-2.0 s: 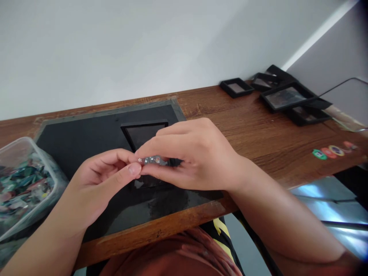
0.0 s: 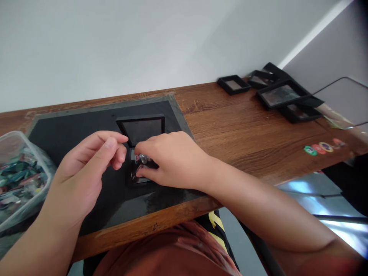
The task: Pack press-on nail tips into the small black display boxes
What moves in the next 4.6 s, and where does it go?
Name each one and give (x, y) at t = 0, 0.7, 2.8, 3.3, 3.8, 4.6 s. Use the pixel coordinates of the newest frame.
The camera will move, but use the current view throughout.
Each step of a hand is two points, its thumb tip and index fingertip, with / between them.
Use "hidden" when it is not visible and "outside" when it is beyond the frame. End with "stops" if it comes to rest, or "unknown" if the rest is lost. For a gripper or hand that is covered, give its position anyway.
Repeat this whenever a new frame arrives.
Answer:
left hand: (117, 139)/(126, 142) (126, 143)/(134, 146) unknown
right hand: (141, 169)/(141, 158) (148, 161)/(147, 153) (144, 148)/(146, 144) (156, 131)/(158, 132) (150, 159)/(134, 132) (135, 174)/(129, 157)

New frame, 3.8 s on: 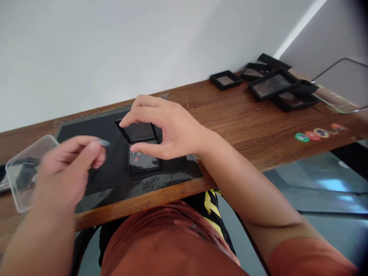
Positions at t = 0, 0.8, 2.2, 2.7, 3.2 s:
clear strip of press-on nail tips: hidden (139, 147) (143, 157) (139, 159) hidden
right hand: (133, 145)/(123, 128) (125, 157)/(123, 147) (146, 155)/(144, 151) (150, 154)/(141, 161) (137, 159)/(134, 169)

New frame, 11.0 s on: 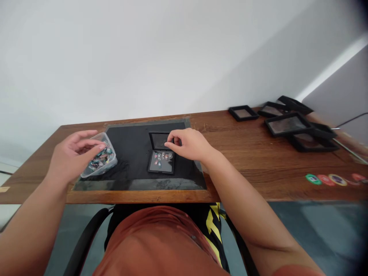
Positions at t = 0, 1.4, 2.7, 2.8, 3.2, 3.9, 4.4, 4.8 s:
left hand: (106, 146)/(98, 133) (154, 151)/(149, 141) (150, 148)/(146, 140) (150, 149)/(146, 140) (153, 150)/(150, 143) stops
right hand: (167, 144)/(170, 145) (156, 154)/(153, 149) (169, 156)/(163, 159) (170, 157)/(165, 161) (170, 161)/(166, 165) (168, 163)/(162, 162) (167, 166)/(166, 167) (170, 167)/(167, 170)

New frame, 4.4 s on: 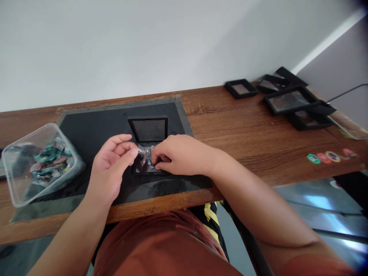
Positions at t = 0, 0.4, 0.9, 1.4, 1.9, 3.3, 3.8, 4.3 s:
left hand: (138, 148)/(133, 138) (137, 149)/(132, 138) (141, 149)/(133, 138) (141, 150)/(133, 137) (142, 151)/(134, 139) (138, 149)/(128, 138) (138, 149)/(129, 138) (135, 148)/(124, 136)
right hand: (159, 165)/(156, 165) (163, 166)/(159, 170) (163, 168)/(167, 170) (165, 165)/(157, 163) (163, 166)/(157, 164) unknown

